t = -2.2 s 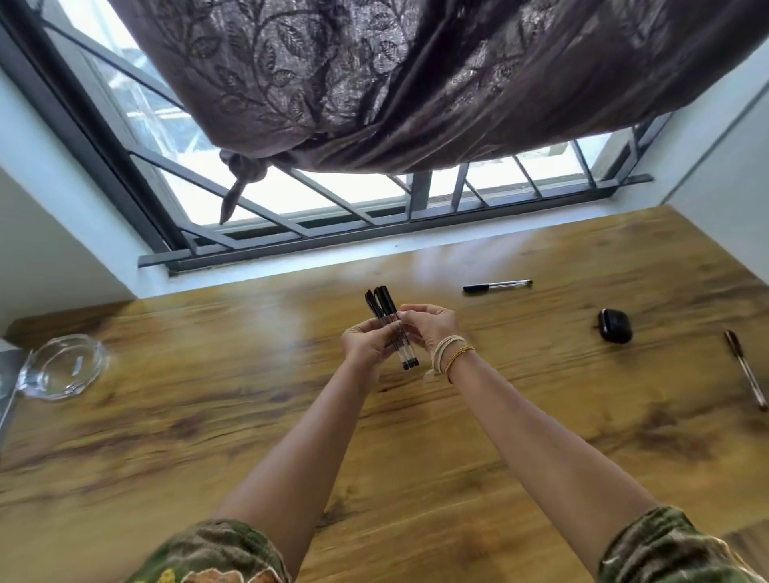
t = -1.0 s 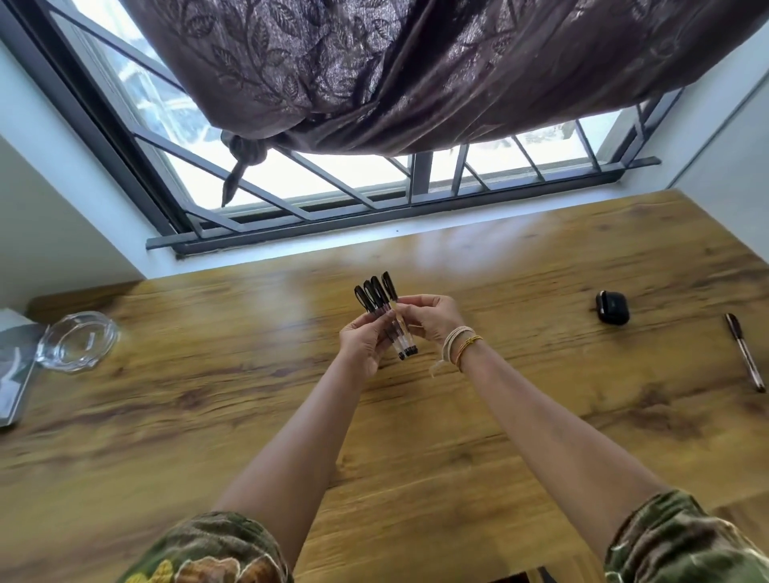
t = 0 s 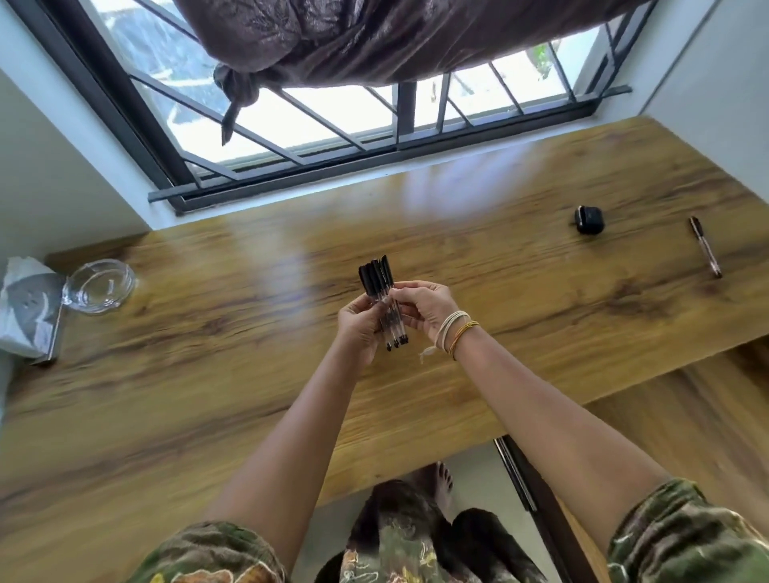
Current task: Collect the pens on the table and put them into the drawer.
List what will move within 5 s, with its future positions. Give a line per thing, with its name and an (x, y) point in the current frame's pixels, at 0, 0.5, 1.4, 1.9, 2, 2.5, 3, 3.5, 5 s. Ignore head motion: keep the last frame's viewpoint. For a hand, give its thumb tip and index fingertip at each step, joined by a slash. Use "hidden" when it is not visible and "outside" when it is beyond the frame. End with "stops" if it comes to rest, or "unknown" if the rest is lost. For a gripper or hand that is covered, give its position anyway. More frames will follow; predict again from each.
bunch of black-capped pens: (386, 304) (450, 331) (608, 339) (606, 337) (607, 337) (613, 341) (641, 409) (652, 486) (643, 541)
clear pen with black cap: (395, 298) (468, 328) hidden hidden hidden hidden hidden hidden hidden
clear pen with black cap: (705, 246) (705, 246) (705, 246) (685, 241) (686, 243) (627, 325) (639, 385) (630, 455) hidden
left hand: (394, 301)/(395, 297) (458, 332)/(454, 319) (608, 336)/(590, 327) (603, 337)/(585, 326) (604, 337)/(584, 326) (614, 338)/(595, 329) (636, 405)/(629, 391) (639, 469)/(628, 456) (639, 531)/(649, 544)
right hand: (392, 295)/(394, 291) (453, 312)/(457, 311) (690, 284)/(685, 282) (714, 257)/(705, 256) (704, 266)/(699, 261) (649, 347)/(643, 345) (649, 423)/(646, 423) (656, 489)/(658, 487) (636, 573)/(635, 576)

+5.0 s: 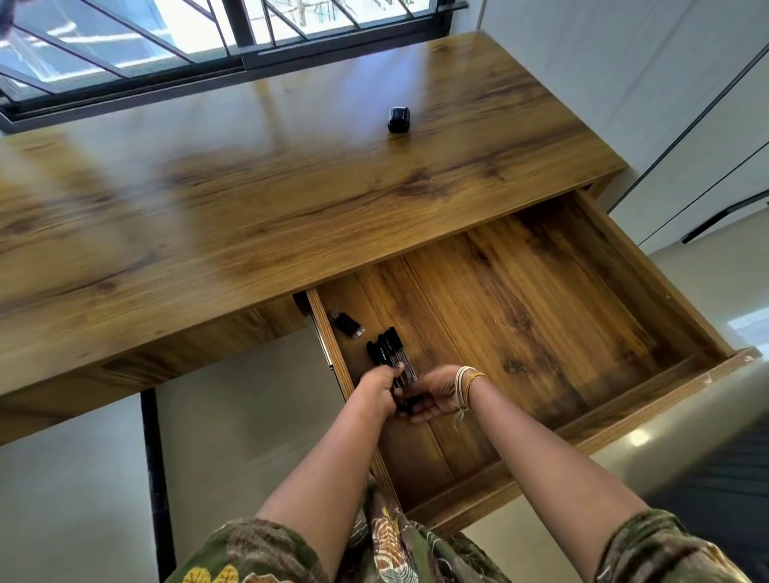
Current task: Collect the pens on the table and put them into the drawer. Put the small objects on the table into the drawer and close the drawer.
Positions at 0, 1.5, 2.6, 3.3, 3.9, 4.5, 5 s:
bunch of black-capped pens: (395, 367) (395, 377) (398, 386) (396, 384) (404, 395) stops
left hand: (408, 368)/(412, 375) (356, 363)/(346, 327) (358, 365)/(349, 331) (356, 364)/(350, 332) (316, 353)/(310, 318) (207, 303)/(194, 270) (250, 206)/(237, 181)
right hand: (398, 397)/(398, 400) (410, 394)/(423, 395) (409, 399)/(417, 390) (394, 400)/(399, 397) (360, 328)/(370, 338) (256, 272)/(272, 276) (301, 185)/(309, 189)

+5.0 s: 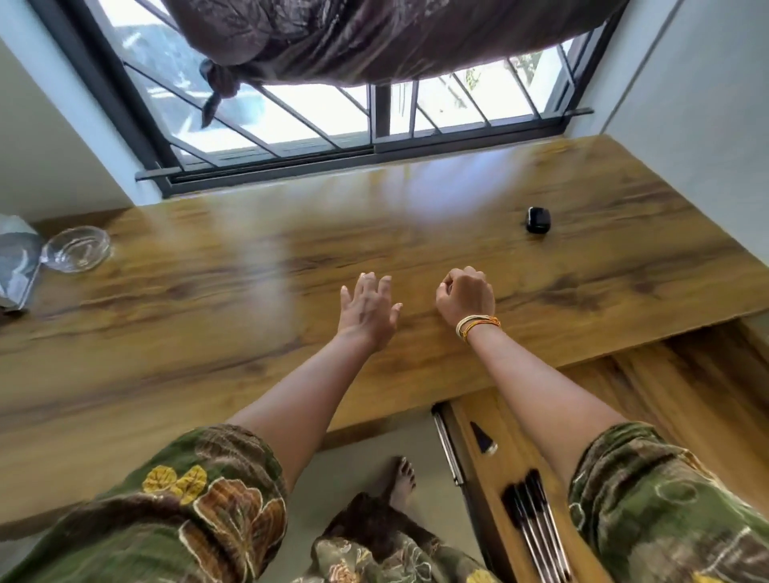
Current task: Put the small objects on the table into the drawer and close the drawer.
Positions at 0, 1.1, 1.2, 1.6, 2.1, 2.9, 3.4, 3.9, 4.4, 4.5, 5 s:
black earbud case: (537, 220) (491, 233) (488, 238) (492, 298) (527, 380) (508, 410) stops
wooden drawer: (655, 439) (655, 439) (655, 439) (655, 439) (655, 439) (655, 439) (655, 439) (655, 439) (655, 439) (655, 439) (702, 495)
left hand: (400, 301)/(386, 272) (427, 259)/(419, 234) (421, 268)/(417, 241) (409, 331)/(399, 293) (441, 409)/(430, 353) (465, 451)/(440, 367) (461, 450)/(441, 368) (485, 450)/(444, 401) outside outside outside
right hand: (448, 283)/(451, 285) (486, 239)/(492, 222) (481, 246)/(488, 229) (471, 303)/(497, 282) (500, 381)/(519, 371) (507, 411)/(515, 393) (522, 416)/(533, 411) (591, 509)/(592, 497) outside outside outside

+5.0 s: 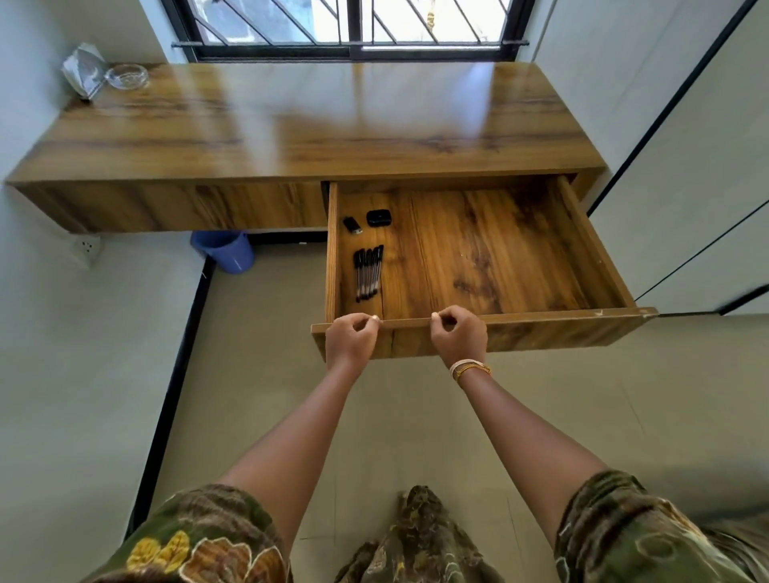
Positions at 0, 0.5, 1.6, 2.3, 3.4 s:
wooden drawer: (471, 256) (472, 257) (453, 209) (458, 190) (485, 177)
left hand: (374, 317)/(381, 325) (385, 318)/(395, 332) (376, 215)/(386, 224) (386, 161)/(383, 184) (366, 165)/(356, 157)
right hand: (437, 313)/(438, 322) (467, 308)/(472, 328) (439, 203)/(439, 221) (435, 164)/(434, 179) (388, 166)/(393, 168)

